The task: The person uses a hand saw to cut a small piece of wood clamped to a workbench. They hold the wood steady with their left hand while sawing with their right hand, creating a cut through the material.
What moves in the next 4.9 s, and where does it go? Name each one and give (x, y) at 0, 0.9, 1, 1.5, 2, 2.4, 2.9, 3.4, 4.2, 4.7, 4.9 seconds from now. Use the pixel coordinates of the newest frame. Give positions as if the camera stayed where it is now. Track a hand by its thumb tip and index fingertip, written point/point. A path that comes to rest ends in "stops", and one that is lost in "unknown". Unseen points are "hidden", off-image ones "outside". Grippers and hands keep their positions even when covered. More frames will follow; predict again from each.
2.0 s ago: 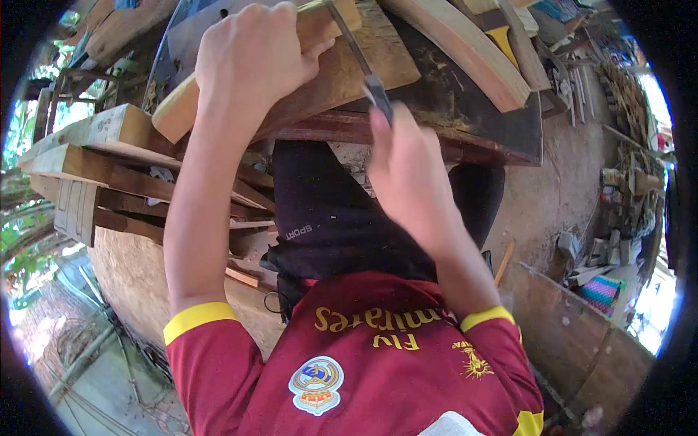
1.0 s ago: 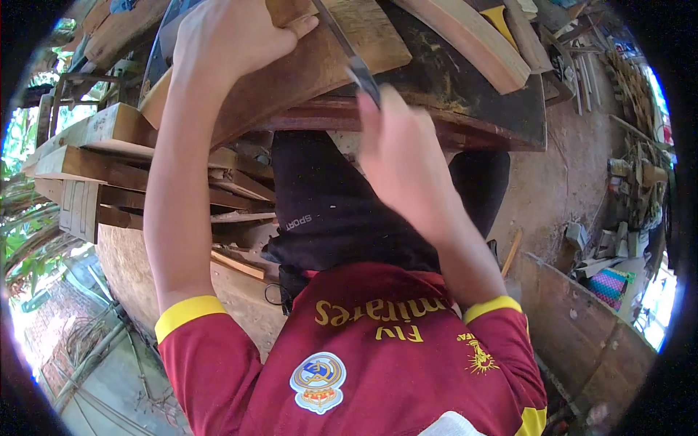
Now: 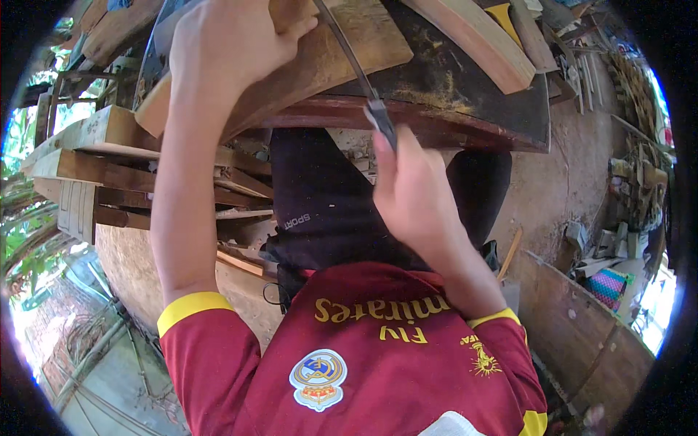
hand saw with black handle: (354, 64) (343, 38) (346, 38) (329, 13) (363, 74) (310, 9) (366, 105) (359, 112) (410, 120) (440, 94) (404, 86)
curved wood piece with saw cut: (287, 11) (293, 13) (291, 14) (295, 13) (283, 10) (278, 13) (287, 14) (288, 30) (287, 33) (297, 38) (310, 26)
left hand: (305, 20)/(254, 20) (290, 26)/(255, 19) (280, 27)/(248, 20) (310, 26)/(261, 13) (297, 25)/(255, 18) (296, 28)/(260, 5) (307, 29)/(266, 8) (294, 51)/outside (310, 53)/(279, 6) (326, 54)/(287, 14) (325, 45)/(299, 3)
right hand: (374, 142)/(389, 155) (358, 107)/(370, 127) (368, 104)/(382, 123) (354, 86)/(367, 93) (385, 157)/(396, 163) (337, 76)/(352, 86) (396, 202)/(403, 199) (387, 192)/(391, 190) (419, 196)/(421, 191) (451, 192)/(462, 154) (438, 185)/(445, 143)

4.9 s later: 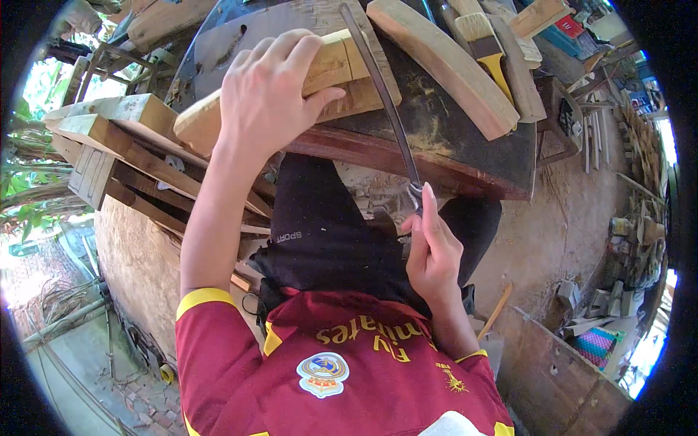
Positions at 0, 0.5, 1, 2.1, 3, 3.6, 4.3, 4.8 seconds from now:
hand saw with black handle: (397, 128) (386, 140) (365, 84) (388, 121) (457, 53) (281, 184) (279, 188) (442, 108)
curved wood piece with saw cut: (322, 65) (319, 69) (324, 64) (337, 71) (362, 59) stops
left hand: (333, 83)/(316, 44) (334, 90)/(309, 52) (344, 96)/(306, 52) (350, 99)/(319, 58) (356, 90)/(328, 66) (360, 88)/(323, 67) (358, 90)/(331, 67) (359, 89)/(324, 66)
right hand: (417, 221)/(426, 182) (407, 237)/(413, 199) (382, 191)/(393, 134) (390, 210)/(397, 167) (427, 160)/(450, 118) (359, 258)/(331, 222) (368, 271)/(333, 233) (437, 218)/(454, 174)

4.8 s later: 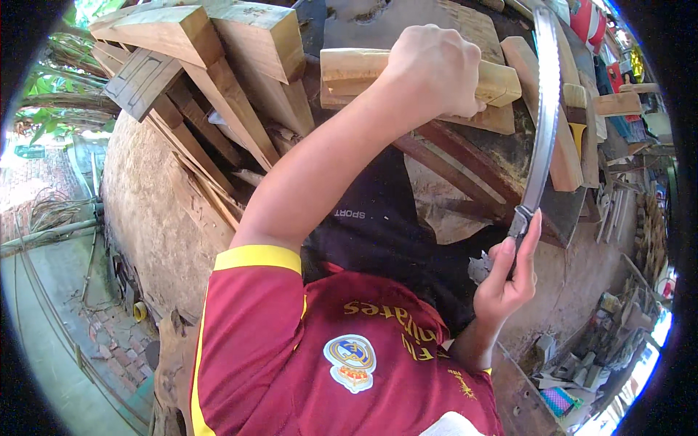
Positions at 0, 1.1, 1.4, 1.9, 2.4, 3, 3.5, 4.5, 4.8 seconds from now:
hand saw with black handle: (542, 153) (492, 154) (495, 106) (497, 164) (504, 117) (493, 80) (498, 97) (499, 138) (507, 137)
curved wood piece with saw cut: (489, 82) (470, 82) (467, 79) (487, 86) (485, 84) (465, 76) (470, 79) (484, 82) (483, 57)
left hand: (478, 105)/(452, 70) (466, 103)/(445, 67) (468, 106)/(442, 65) (473, 109)/(450, 72) (473, 105)/(450, 71) (465, 98)/(443, 60) (468, 103)/(451, 60) (474, 105)/(458, 65) (473, 74)/(453, 47)
right hand: (509, 239)/(533, 208) (469, 235)/(491, 209) (482, 188)/(503, 148) (464, 237)/(485, 212) (480, 193)/(501, 160) (481, 167)/(501, 115) (480, 181)/(506, 137) (470, 217)/(495, 184) (479, 213)/(500, 187)

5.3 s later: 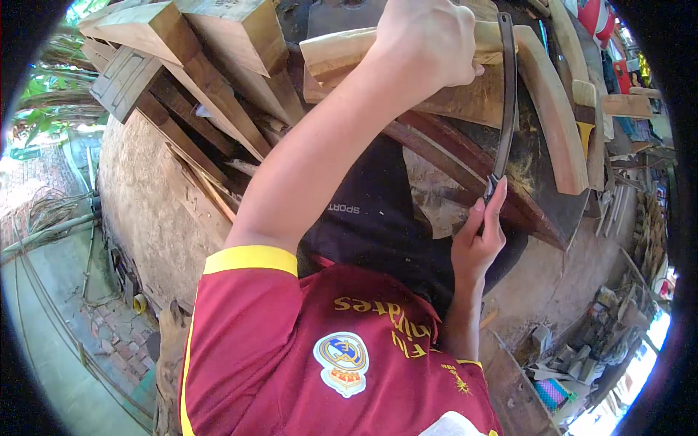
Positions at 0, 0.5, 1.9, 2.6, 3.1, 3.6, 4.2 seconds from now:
hand saw with black handle: (507, 129) (503, 122) (370, 204) (546, 220) (519, 147) (501, 149) (523, 116)
curved wood piece with saw cut: (486, 41) (480, 70) (487, 68) (488, 66) (472, 62) (474, 65) (490, 72)
left hand: (474, 59)/(451, 30) (475, 96)/(452, 50) (475, 92)/(454, 49) (472, 87)/(455, 50) (471, 89)/(451, 40) (472, 92)/(452, 41) (473, 94)/(454, 56)
right hand: (481, 203)/(502, 178) (474, 199)/(499, 170) (424, 285)/(429, 300) (491, 313)/(483, 305) (493, 239)/(522, 207) (480, 243)/(507, 211) (491, 211)/(513, 174)

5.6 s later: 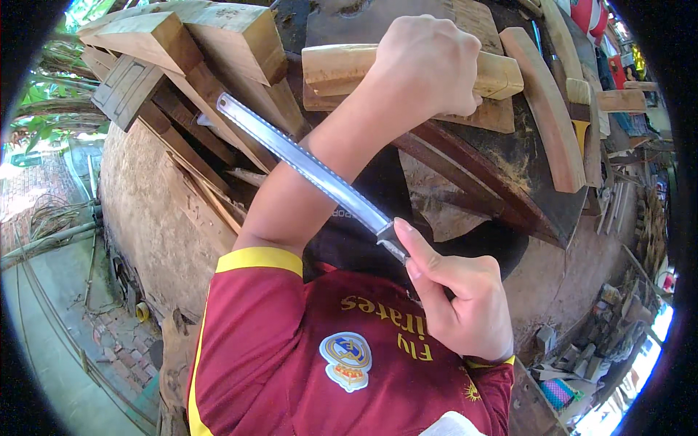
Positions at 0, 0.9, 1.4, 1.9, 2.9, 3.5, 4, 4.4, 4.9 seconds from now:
hand saw with black handle: (340, 193) (367, 214) (549, 166) (507, 149) (494, 155) (479, 137) (476, 96) (465, 111) (457, 133)
curved wood piece with saw cut: (489, 74) (487, 74) (476, 72) (464, 69) (481, 76) (460, 70) (447, 64) (452, 74) (453, 71)
left hand: (462, 94)/(450, 68) (464, 97)/(450, 68) (466, 97)/(446, 55) (465, 96)/(448, 47) (467, 100)/(448, 60) (460, 97)/(448, 50) (454, 102)/(443, 39) (459, 108)/(452, 44) (459, 108)/(453, 41)
right hand: (416, 268)/(400, 222) (440, 291)/(433, 253) (520, 253)/(542, 224) (493, 239)/(516, 208) (469, 228)/(489, 203) (446, 227)/(474, 197) (445, 186)/(480, 146) (440, 185)/(441, 182) (433, 195)/(444, 197)

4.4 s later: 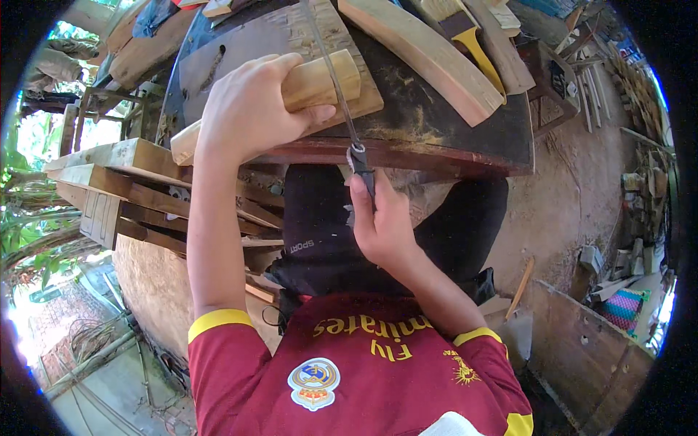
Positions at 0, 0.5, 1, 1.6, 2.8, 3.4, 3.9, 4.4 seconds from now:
hand saw with black handle: (344, 104) (355, 125) (358, 146) (391, 133) (235, 236) (240, 237) (245, 233) (257, 234)
curved wood piece with saw cut: (303, 84) (303, 81) (302, 74) (321, 72) (339, 63) (329, 66) stops
left hand: (324, 110)/(291, 58) (325, 109)/(291, 54) (317, 98)/(296, 51) (321, 95)/(300, 61) (335, 97)/(312, 69) (323, 93)/(302, 63) stops
right hand: (354, 184)/(359, 179) (359, 195)/(375, 190) (362, 227)/(372, 213) (403, 200)/(389, 207) (293, 260)/(300, 254) (300, 257)/(311, 258) (310, 259)/(317, 257) (322, 259)/(327, 256)

